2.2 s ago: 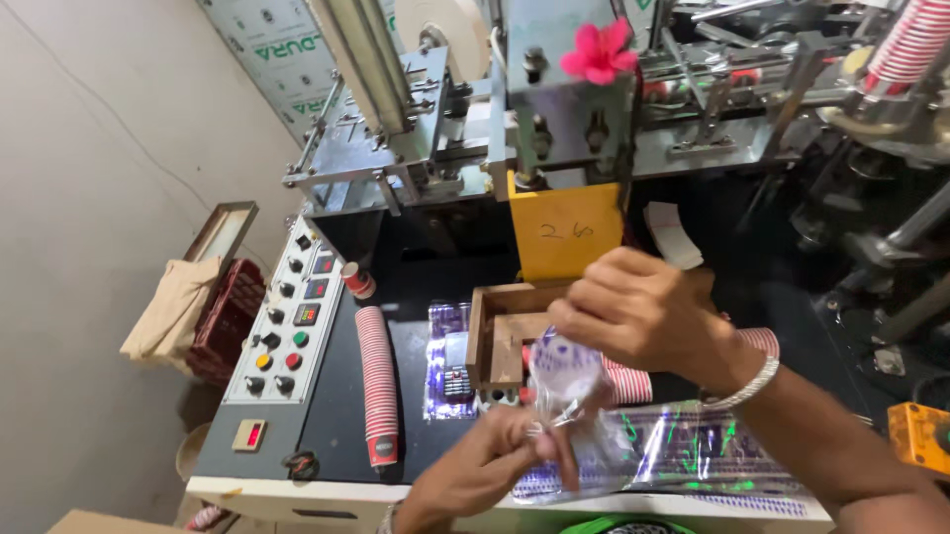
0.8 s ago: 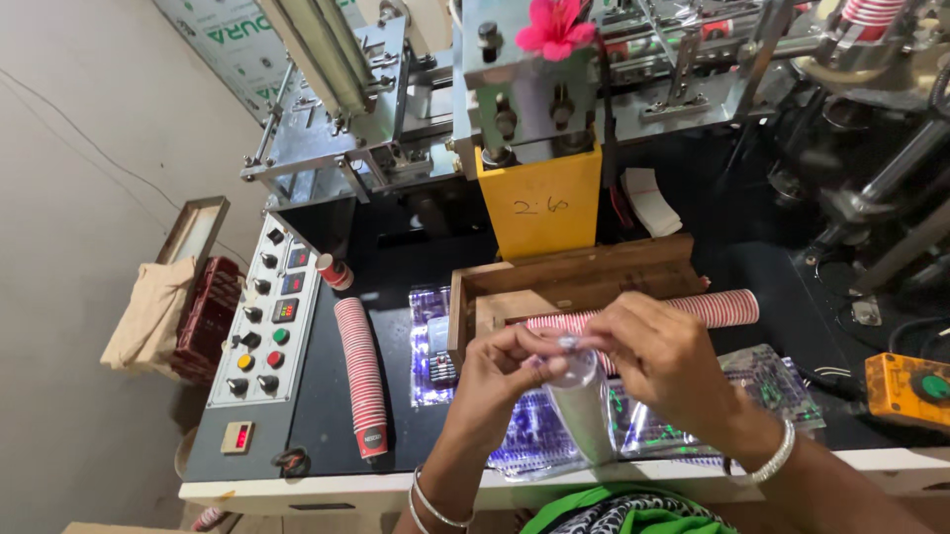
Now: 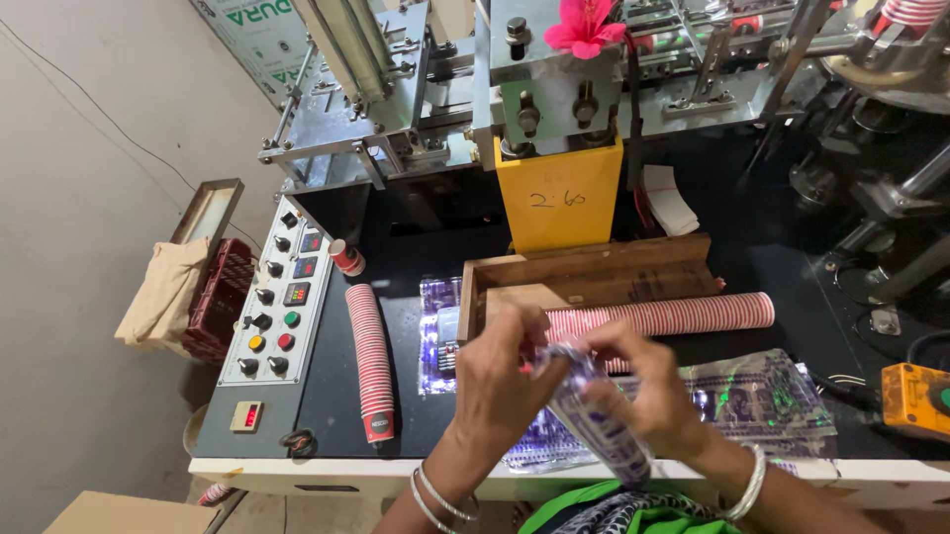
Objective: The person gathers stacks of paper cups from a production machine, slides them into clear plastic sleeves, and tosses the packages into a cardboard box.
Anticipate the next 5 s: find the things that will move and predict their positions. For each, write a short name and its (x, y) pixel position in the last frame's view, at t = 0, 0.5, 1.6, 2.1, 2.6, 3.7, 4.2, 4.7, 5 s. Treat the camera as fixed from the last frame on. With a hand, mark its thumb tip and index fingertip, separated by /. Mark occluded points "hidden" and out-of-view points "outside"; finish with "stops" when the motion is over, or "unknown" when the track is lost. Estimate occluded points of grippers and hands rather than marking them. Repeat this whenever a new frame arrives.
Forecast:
stack of paper cups in a plastic sleeve: (597, 415) (529, 459) hidden hidden hidden hidden hidden hidden hidden
tall stack of red paper cups: (913, 12) (913, 12) (913, 12) outside hidden (583, 258) (593, 263) (607, 260) (621, 263)
left hand: (562, 352)/(539, 332) (518, 440)/(524, 418) (502, 408)/(510, 393) unknown
right hand: (569, 406)/(576, 344) (558, 434)/(560, 420) (717, 193)/(749, 144) outside outside (640, 305)/(645, 298) (641, 282)/(664, 256) (554, 301)/(552, 263) (566, 301)/(576, 260)

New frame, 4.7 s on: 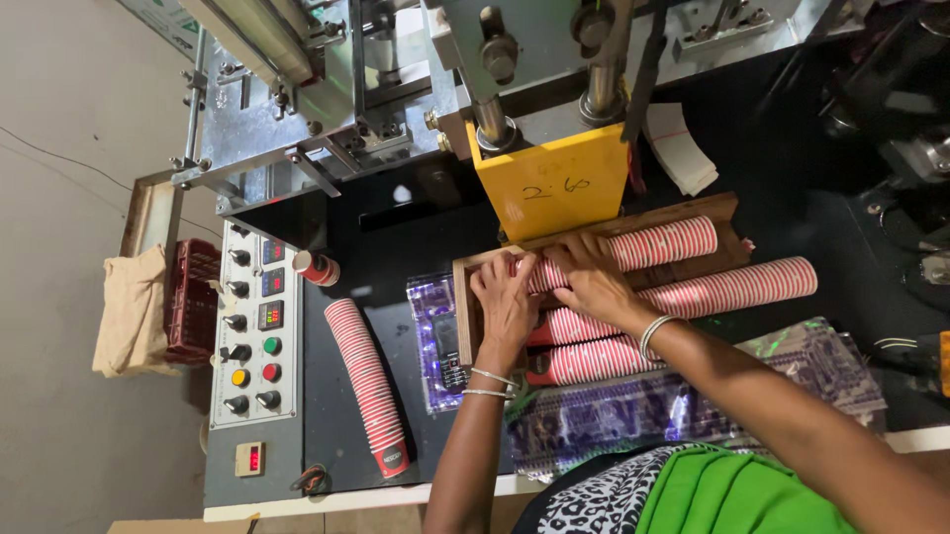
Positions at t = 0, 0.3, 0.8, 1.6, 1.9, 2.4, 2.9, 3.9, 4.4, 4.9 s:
tall stack of red paper cups: (616, 254) (632, 253) (632, 257) (595, 255) (581, 254) (575, 258) (577, 265) stops
clear plastic sleeve with purple print: hidden hidden hidden hidden hidden hidden (703, 392) (741, 413) (688, 407) (686, 405)
left hand: (539, 296)/(533, 254) (534, 301)/(525, 257) (555, 305)/(539, 263) (571, 271)/(555, 243) (616, 272)/(619, 243) (628, 283)/(646, 237) (661, 425)/(683, 384) (750, 399)/(745, 392) (692, 396)/(681, 386) (700, 398)/(687, 382)
right hand: (556, 293)/(548, 250) (570, 290)/(576, 242) (576, 296)/(585, 257) (685, 260)/(702, 225) (704, 252)/(703, 230) (741, 229)/(755, 229) (820, 273)/(838, 254) (777, 423)/(801, 397) (729, 401)/(727, 396) (702, 408)/(719, 411)

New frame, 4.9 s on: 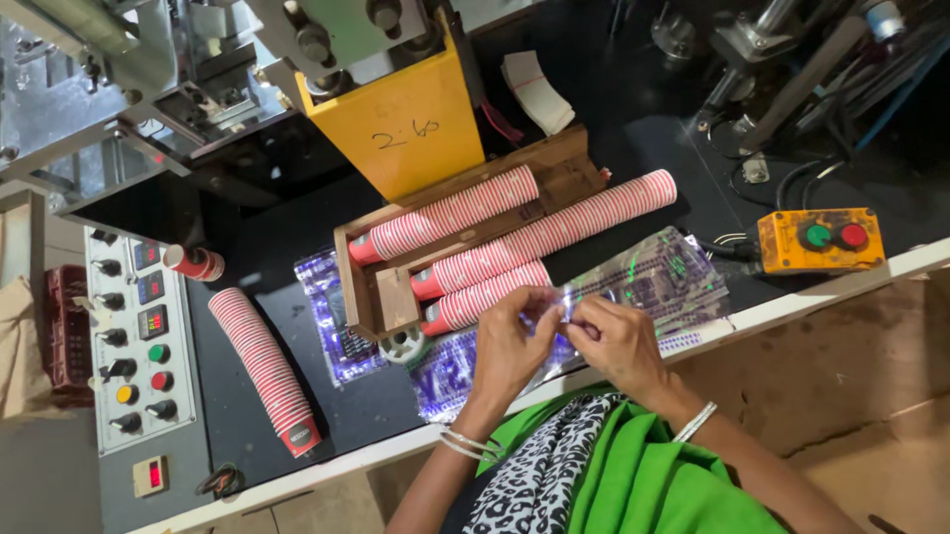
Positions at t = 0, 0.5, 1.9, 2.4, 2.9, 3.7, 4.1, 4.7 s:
tall stack of red paper cups: (444, 217) (444, 217) (540, 336) (508, 375) (535, 358) (486, 333) (368, 363) (489, 251)
clear plastic sleeve with purple print: (561, 326) (548, 330) (467, 334) (364, 319) (481, 232) (502, 317) (383, 317) (504, 196)
left hand: (559, 312)/(549, 301) (531, 306)/(528, 302) (468, 241)/(458, 239) (383, 262)/(387, 240) (513, 348)/(509, 338) (534, 362)/(517, 376) (495, 382)/(467, 393) (566, 400)/(493, 283)
right hand: (568, 322)/(582, 322) (555, 305)/(550, 289) (508, 253)/(484, 245) (474, 304)/(418, 298) (527, 264)/(523, 241) (617, 394)/(555, 385) (534, 368)/(487, 345) (488, 91)/(521, 95)

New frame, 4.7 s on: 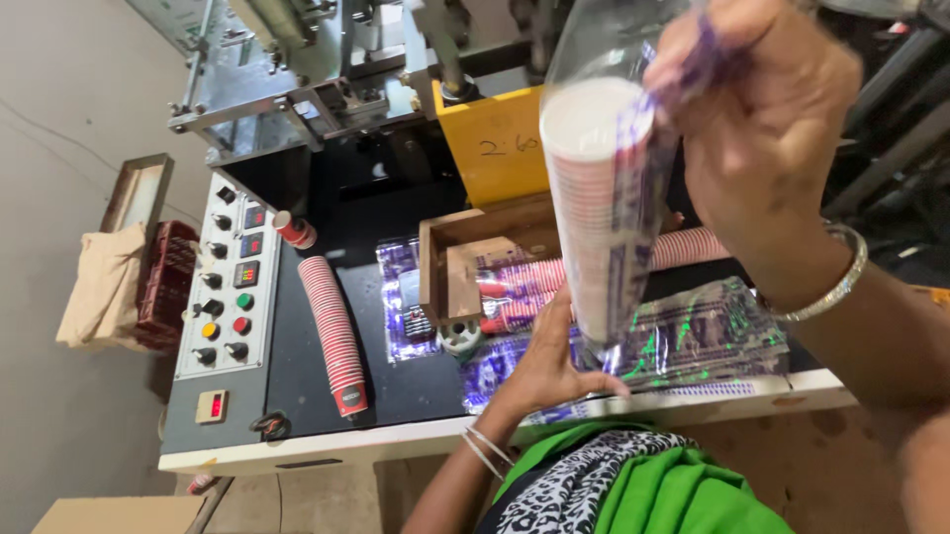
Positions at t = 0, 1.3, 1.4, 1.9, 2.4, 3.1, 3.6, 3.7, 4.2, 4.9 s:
tall stack of red paper cups: (600, 223) (559, 358) (552, 342) (560, 388) (538, 326) (568, 390) (580, 333) (575, 331) (549, 420) (451, 358)
clear plastic sleeve with purple print: (612, 193) (563, 336) (551, 323) (545, 366) (533, 319) (568, 379) (576, 325) (572, 326) (549, 412) (450, 354)
left hand: (617, 391)/(575, 273) (482, 281)/(478, 270) (462, 283)/(456, 269) (507, 431)/(524, 463) (361, 249)/(415, 286) (562, 319)/(560, 313) (572, 320)/(535, 308) (563, 322)/(538, 307) (536, 369)/(539, 337) (493, 438)/(478, 405)
right hand: (656, 82)/(683, 85) (611, 316)/(594, 309) (611, 273)/(596, 263) (508, 271)/(503, 257) (512, 201)/(498, 181) (598, 287)/(578, 270) (600, 357)/(580, 260) (564, 391)/(550, 283) (566, 356)/(576, 358) (490, 262)/(491, 264)

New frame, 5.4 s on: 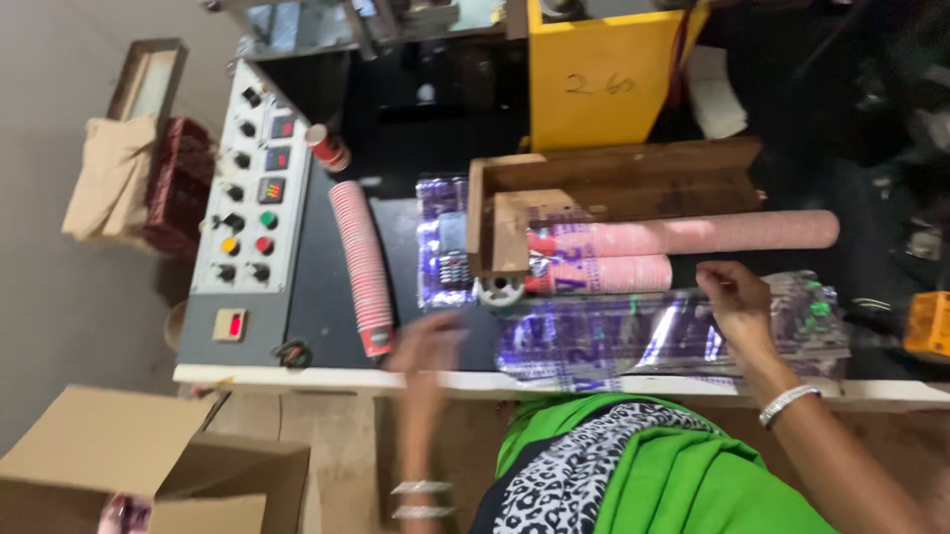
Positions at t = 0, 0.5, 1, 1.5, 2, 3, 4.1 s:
short stack of red paper cups: (601, 274) (601, 274) (624, 279) (592, 180) stops
clear plastic sleeve with purple print: (572, 304) (606, 292) (617, 310) (631, 317) (624, 333) (673, 316) (756, 303)
left hand: (437, 342)/(426, 329) (550, 300)/(538, 287) (569, 311)/(563, 304) (541, 351)/(552, 334) (585, 350)/(579, 284) (582, 318)/(581, 318) (673, 303)/(656, 300)
right hand: (696, 276)/(696, 274) (692, 297)/(691, 293) (683, 287)/(679, 298) (685, 215)/(710, 194) (597, 316)/(606, 271) (677, 291)/(673, 287) (681, 303)/(699, 276)

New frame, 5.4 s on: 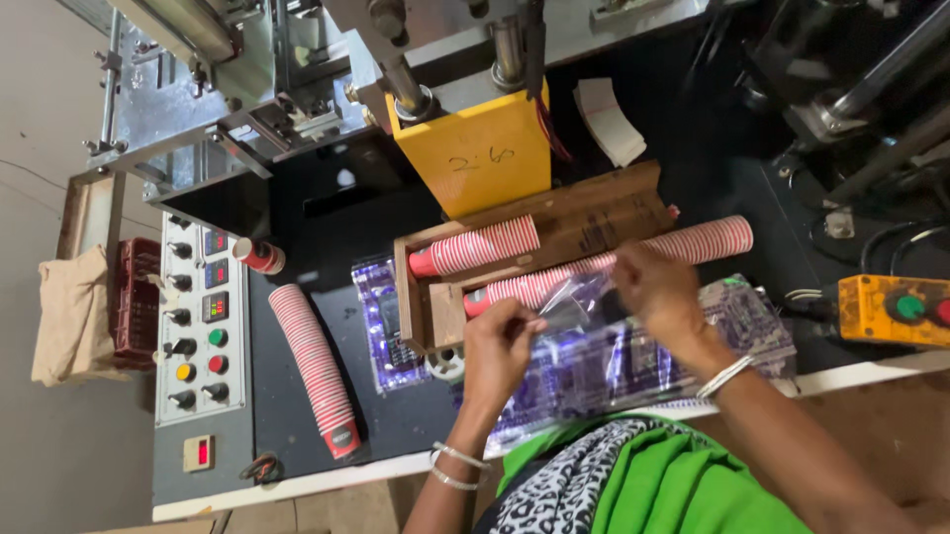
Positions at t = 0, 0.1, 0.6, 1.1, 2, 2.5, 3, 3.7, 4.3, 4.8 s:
short stack of red paper cups: (475, 248) (475, 248) (475, 248) (475, 248) (475, 248) (508, 242) (524, 239) (522, 256) (603, 437) (573, 499)
long stack of red paper cups: (609, 267) (609, 267) (608, 278) (624, 275) (620, 296) stops
clear plastic sleeve with purple print: (572, 326) (558, 318) (507, 340) (619, 350) (530, 358) (556, 350) (554, 339) (511, 345) (315, 262) (392, 340)
left hand: (538, 328)/(537, 329) (524, 317)/(517, 325) (443, 327)/(441, 330) (644, 323)/(645, 321) (485, 314)/(484, 316) (600, 256)/(600, 253) (557, 272)/(564, 265) (469, 283)/(463, 286) (321, 254)/(298, 241) (477, 311)/(481, 288)
right hand: (596, 301)/(588, 292) (606, 285)/(605, 284) (687, 254)/(705, 216) (684, 299)/(709, 242) (671, 231)/(697, 205) (646, 225)/(652, 211) (712, 223)/(727, 216) (581, 264)/(589, 215) (576, 340)/(540, 311) (546, 391)/(493, 369)

